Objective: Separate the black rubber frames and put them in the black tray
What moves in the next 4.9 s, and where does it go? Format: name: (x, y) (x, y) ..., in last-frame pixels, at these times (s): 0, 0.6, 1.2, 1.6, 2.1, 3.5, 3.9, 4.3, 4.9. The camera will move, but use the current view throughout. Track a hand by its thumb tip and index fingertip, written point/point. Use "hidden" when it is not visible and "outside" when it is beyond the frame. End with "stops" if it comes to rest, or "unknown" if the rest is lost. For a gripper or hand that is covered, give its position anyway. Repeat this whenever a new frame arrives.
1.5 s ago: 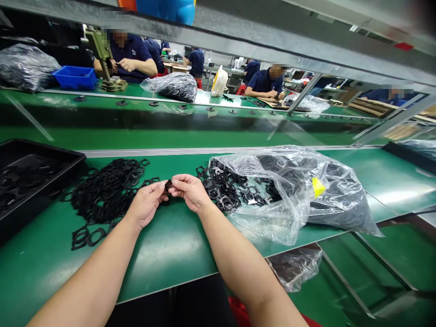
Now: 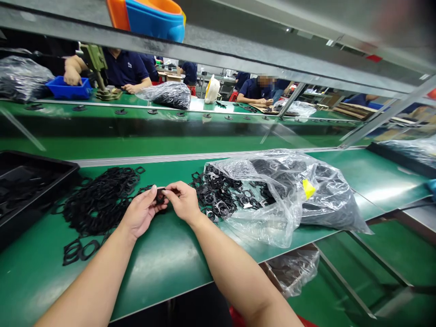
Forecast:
left hand: (157, 188)/(164, 191) (158, 188)/(166, 192) (161, 189)/(162, 196) (166, 194)/(164, 189) (164, 192)/(163, 185) (156, 187)/(158, 187) (161, 193)/(153, 188) (162, 191)/(160, 189) (160, 191)/(154, 189)

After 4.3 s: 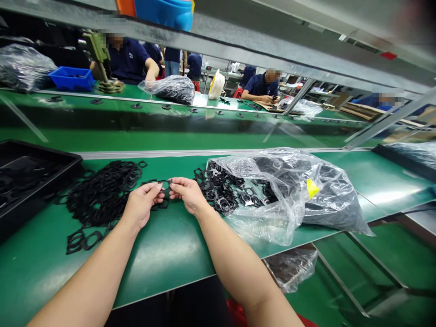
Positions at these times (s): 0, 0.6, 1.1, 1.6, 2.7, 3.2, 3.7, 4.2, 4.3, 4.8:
black rubber frame: (165, 185) (164, 185) (66, 164) hidden hidden hidden hidden hidden hidden hidden
black rubber frame: hidden hidden hidden hidden (195, 158) (167, 184) (168, 182) (163, 188) stops
left hand: (165, 185)/(162, 184) (163, 185)/(157, 183) (65, 168)/(56, 167) (157, 172)/(154, 168) (195, 160)/(190, 166) unknown
right hand: (168, 185)/(170, 182) (169, 183)/(169, 184) (161, 203)/(163, 197) (166, 190)/(163, 189) (168, 192)/(164, 191) (172, 182)/(172, 181) (171, 182)/(173, 179) (169, 184)/(170, 182) (168, 185)/(170, 182) (169, 188)/(169, 179)

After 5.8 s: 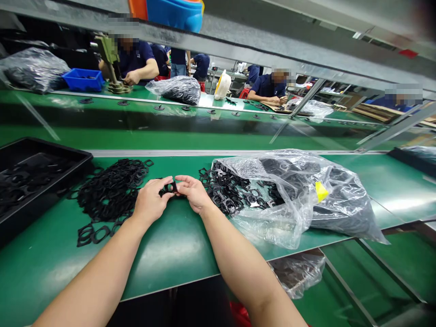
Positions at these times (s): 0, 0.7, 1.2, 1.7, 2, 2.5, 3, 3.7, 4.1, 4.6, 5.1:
left hand: (171, 191)/(172, 179) (172, 185)/(166, 184) (170, 183)/(168, 186) (167, 183)/(164, 180) (167, 183)/(164, 180) (166, 182)/(166, 180) (170, 182)/(168, 178) (169, 183)/(172, 184) (169, 184)/(172, 185) stops

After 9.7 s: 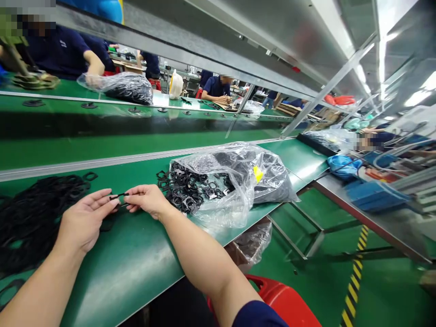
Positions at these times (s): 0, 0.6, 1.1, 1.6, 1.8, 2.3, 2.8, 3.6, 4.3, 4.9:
black rubber frame: (119, 196) (122, 197) (84, 198) outside hidden hidden hidden hidden hidden hidden
black rubber frame: hidden hidden hidden hidden hidden hidden (127, 185) (116, 200) stops
left hand: (119, 201)/(112, 191) (124, 204)/(113, 194) (95, 195)/(83, 191) outside (75, 204)/(69, 198) (161, 199)/(154, 191) (132, 180)/(123, 184) (122, 202)/(119, 190) (123, 204)/(123, 193) (122, 204)/(122, 194)
right hand: (117, 199)/(126, 196) (119, 202)/(130, 198) (121, 198)/(122, 193) (103, 226)/(111, 210) (105, 227)/(108, 221) unknown

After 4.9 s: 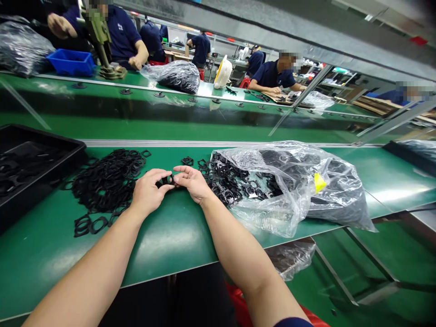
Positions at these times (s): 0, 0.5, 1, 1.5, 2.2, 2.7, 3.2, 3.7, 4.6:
left hand: (171, 182)/(171, 174) (170, 183)/(172, 175) (167, 172)/(165, 173) (166, 174)/(164, 175) (166, 172)/(164, 173) (168, 173)/(172, 173) (174, 180)/(175, 179) (174, 181)/(175, 176) (171, 175)/(174, 172)

